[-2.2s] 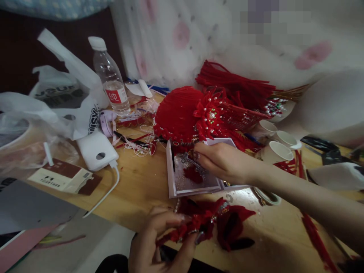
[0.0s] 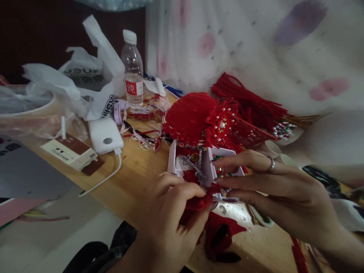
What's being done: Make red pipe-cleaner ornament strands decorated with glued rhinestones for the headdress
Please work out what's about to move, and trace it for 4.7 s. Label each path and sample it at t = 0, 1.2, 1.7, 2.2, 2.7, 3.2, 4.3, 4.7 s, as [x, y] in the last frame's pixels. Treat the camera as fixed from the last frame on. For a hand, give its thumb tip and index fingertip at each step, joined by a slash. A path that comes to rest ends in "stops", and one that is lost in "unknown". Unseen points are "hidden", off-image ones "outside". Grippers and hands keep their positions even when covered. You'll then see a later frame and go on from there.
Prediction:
red pipe-cleaner ornament strand with gems: [202, 200] [269, 269] [190, 201] outside outside outside outside outside
left hand: [201, 196]/[203, 194] [258, 272]/[217, 225] [181, 200]/[158, 191] outside outside outside outside unknown
right hand: [233, 193]/[219, 183] [256, 187]/[257, 205] unknown

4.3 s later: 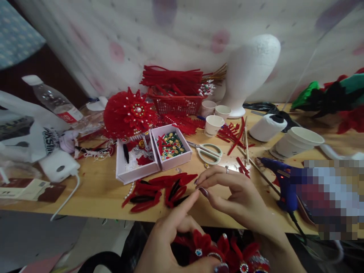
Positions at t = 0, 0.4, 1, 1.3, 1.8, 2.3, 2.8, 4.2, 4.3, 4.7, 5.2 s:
red pipe-cleaner ornament strand with gems: [225, 255] [225, 254] [225, 254] [230, 259] [181, 193] [187, 211] [202, 247] [161, 197] [160, 195] [165, 190] [172, 186]
yellow teardrop rhinestone: [214, 257] [211, 256] [214, 254] [213, 254] hidden hidden hidden hidden hidden [157, 198] [165, 194]
left hand: [215, 260]/[197, 192] [220, 264]/[192, 186] [218, 261]/[192, 187] [221, 258]/[194, 185] [180, 196]/[169, 177] [190, 213]/[171, 192] [193, 239]/[192, 219] [152, 201]/[141, 189] [153, 199]/[144, 189] [153, 197]/[150, 189] [163, 196]/[159, 188]
right hand: [203, 191]/[199, 194] [219, 173]/[215, 181] [195, 183]/[197, 202] [207, 172]/[214, 194] [251, 160]/[248, 194] unknown

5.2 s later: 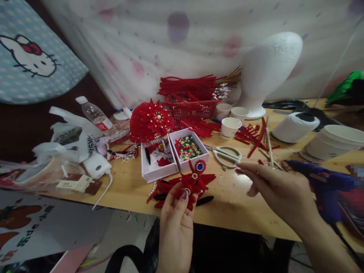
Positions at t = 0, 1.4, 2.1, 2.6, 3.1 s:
red pipe-cleaner ornament strand with gems: [192, 184] [241, 184] [236, 181] [241, 183] [236, 188]
yellow teardrop rhinestone: [187, 191] [241, 192] [237, 189] [239, 191] [237, 193]
left hand: [185, 192]/[180, 186] [235, 198]/[220, 184] [233, 188]/[218, 182] [234, 188]/[215, 181] [216, 195]/[208, 190]
right hand: [246, 171]/[237, 167] [246, 203]/[237, 204] [247, 198]/[237, 205] [246, 199]/[238, 208] [243, 200]/[240, 211]

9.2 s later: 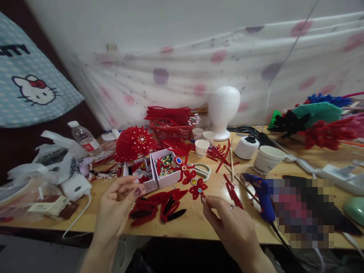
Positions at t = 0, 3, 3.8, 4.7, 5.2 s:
red pipe-cleaner ornament strand with gems: [191, 178] [155, 132] [198, 174] [209, 174] [214, 179]
yellow teardrop rhinestone: [194, 182] [157, 137] [199, 179] [209, 179] [213, 181]
left hand: [142, 185]/[136, 177] [146, 114]/[146, 110] [190, 177]/[191, 181] [159, 180]/[157, 191] [175, 182]/[166, 195]

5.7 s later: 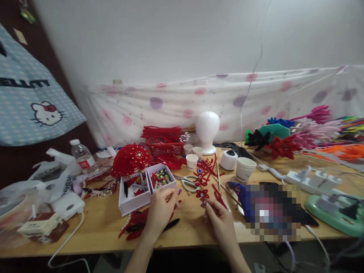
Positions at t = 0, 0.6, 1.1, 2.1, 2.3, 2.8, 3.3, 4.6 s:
red pipe-cleaner ornament strand with gems: [201, 184] [199, 186] [201, 186] [183, 187] [182, 187] [180, 189] [183, 189] [195, 185]
yellow teardrop rhinestone: [201, 188] [200, 189] [202, 189] [185, 190] [183, 190] [181, 193] [184, 193] [196, 189]
left hand: [181, 194]/[183, 193] [187, 198]/[188, 209] [186, 203]/[189, 213] [180, 192]/[182, 194] [177, 192]/[179, 193] [177, 196]/[179, 196] [167, 192]/[173, 199] [170, 191]/[169, 190]
right hand: [204, 202]/[202, 201] [204, 202]/[201, 204] [203, 200]/[201, 206] [186, 200]/[185, 206] [185, 199]/[183, 204] [183, 199]/[183, 209] [188, 200]/[187, 208] [196, 202]/[196, 206]

